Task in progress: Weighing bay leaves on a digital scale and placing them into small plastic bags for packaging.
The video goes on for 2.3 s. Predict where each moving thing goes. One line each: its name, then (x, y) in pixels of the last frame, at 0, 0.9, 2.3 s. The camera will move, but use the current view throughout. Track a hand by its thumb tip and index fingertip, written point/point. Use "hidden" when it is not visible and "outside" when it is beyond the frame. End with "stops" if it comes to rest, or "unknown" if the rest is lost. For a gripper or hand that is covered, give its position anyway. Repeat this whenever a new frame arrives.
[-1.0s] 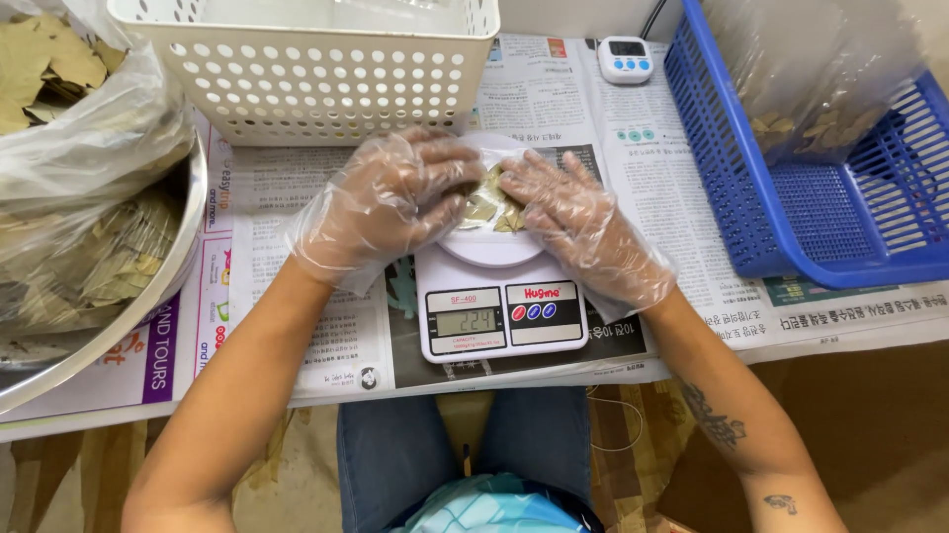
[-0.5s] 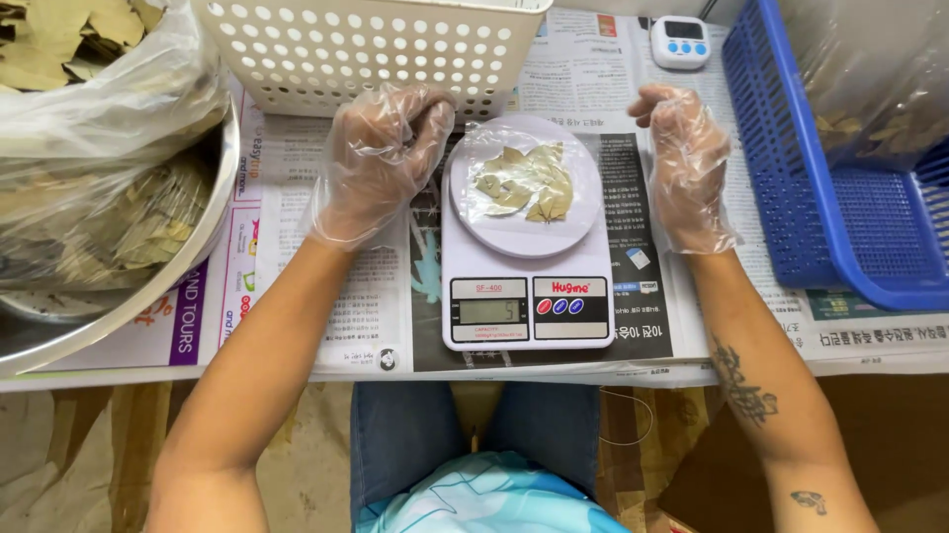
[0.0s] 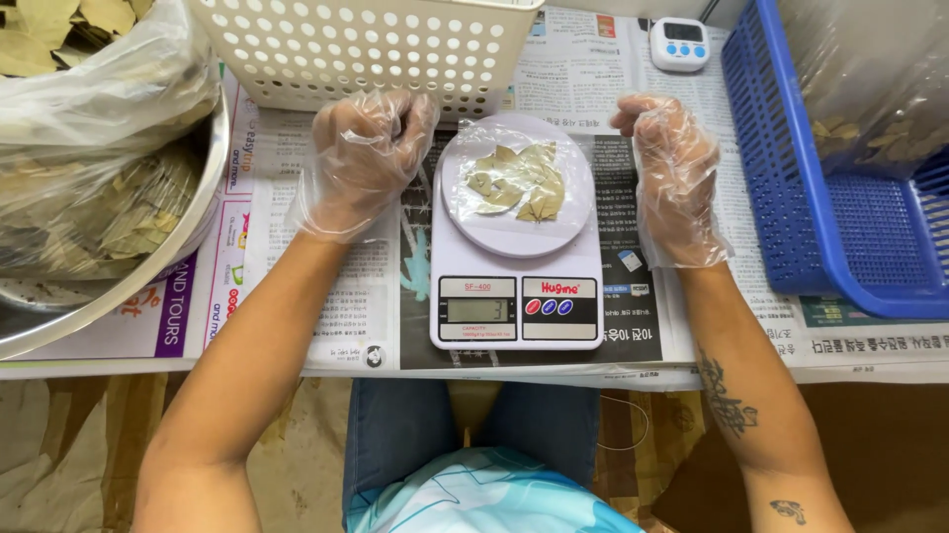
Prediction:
small clear plastic bag of bay leaves: (513, 181) (513, 181) (570, 177)
left hand: (401, 102)/(414, 104) (471, 123)/(469, 110) (559, 173)/(563, 85)
right hand: (646, 120)/(620, 107) (630, 126)/(619, 137) (629, 152)/(639, 150)

